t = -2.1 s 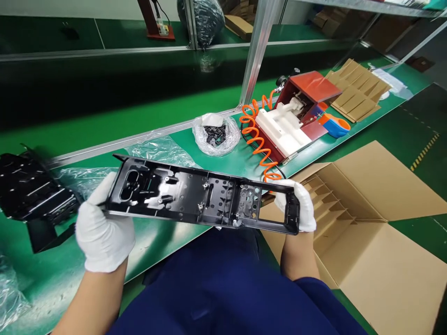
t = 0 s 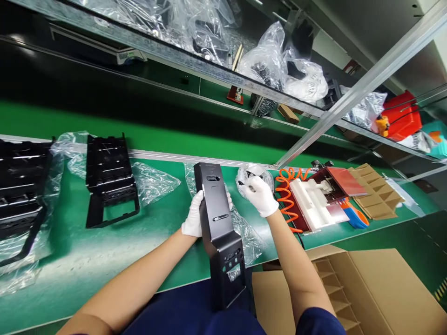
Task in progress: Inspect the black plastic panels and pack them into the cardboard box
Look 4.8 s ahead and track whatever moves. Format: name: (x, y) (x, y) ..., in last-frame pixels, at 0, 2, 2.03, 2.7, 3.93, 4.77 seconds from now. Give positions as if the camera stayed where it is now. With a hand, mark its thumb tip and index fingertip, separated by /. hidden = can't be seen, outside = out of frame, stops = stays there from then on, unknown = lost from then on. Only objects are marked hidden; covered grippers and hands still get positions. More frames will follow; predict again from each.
long black plastic panel: (221, 231) (215, 228) (214, 227) (343, 268) hidden (334, 226)
small black plastic insert: (242, 184) (198, 171) (201, 170) (335, 217) hidden hidden
left hand: (204, 191)/(225, 190) (186, 188)/(219, 184) (186, 189)/(220, 184) (240, 219)/(238, 213) (242, 222)/(239, 216) (243, 227)/(241, 220)
right hand: (242, 186)/(244, 189) (233, 261)/(230, 233) (233, 264)/(230, 236) (388, 312)/(373, 294) unknown

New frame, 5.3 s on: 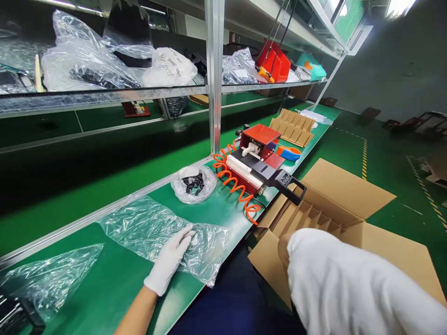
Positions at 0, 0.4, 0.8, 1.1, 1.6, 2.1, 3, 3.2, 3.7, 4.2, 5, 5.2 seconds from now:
long black plastic panel: (269, 175) (269, 175) (269, 175) (270, 174) (299, 193) (263, 227) (138, 197) (163, 184) (172, 171) (131, 202) (148, 202) (152, 202)
small black plastic insert: hidden hidden hidden hidden (267, 169) (249, 185) (166, 256) (165, 257) (161, 257) (158, 257) hidden hidden
left hand: (191, 235)/(193, 227) (192, 235)/(193, 227) (192, 235)/(192, 227) (193, 235)/(193, 227) (194, 234)/(196, 229) (200, 260)/(204, 231) (135, 240)/(137, 221) (171, 236)/(153, 211) (172, 233)/(151, 210) unknown

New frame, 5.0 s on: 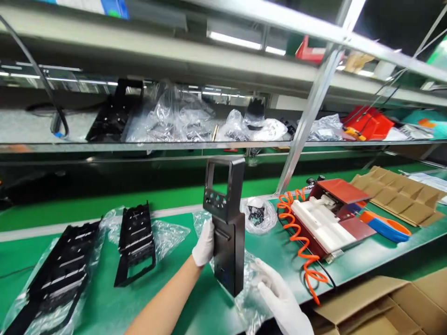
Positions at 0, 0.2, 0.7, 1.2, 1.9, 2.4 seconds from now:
long black plastic panel: (232, 214) (234, 215) (271, 246) (288, 254) (269, 284) (269, 279)
right hand: (259, 282)/(254, 261) (278, 272)/(271, 253) (316, 245)/(321, 230) (347, 269)/(361, 275) (333, 286)/(359, 277) (330, 283)/(355, 273)

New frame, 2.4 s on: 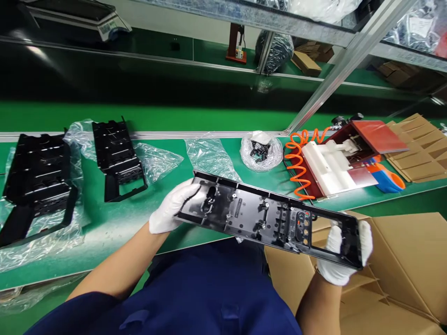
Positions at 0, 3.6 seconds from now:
clear plastic bag: (213, 166) (225, 188)
left hand: (201, 184)/(206, 183) (255, 214)/(248, 221)

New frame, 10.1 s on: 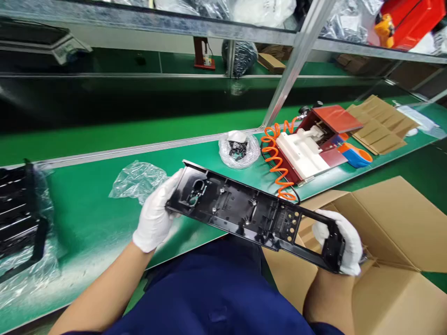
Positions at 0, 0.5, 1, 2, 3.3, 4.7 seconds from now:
long black plastic panel: (255, 216) (238, 211) (234, 194) (143, 219) (169, 217) (198, 218)
small black plastic insert: hidden hidden hidden hidden (228, 146) (166, 171)
left hand: (175, 181)/(182, 171) (162, 179)/(175, 171) unknown

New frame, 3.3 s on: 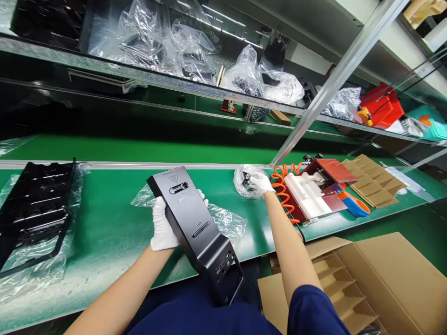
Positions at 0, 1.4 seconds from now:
long black plastic panel: (198, 231) (219, 237)
small black plastic insert: (246, 177) (204, 190)
left hand: (162, 197)/(192, 187) (195, 198)/(211, 194)
right hand: (246, 175)/(247, 175) (199, 182)/(201, 174)

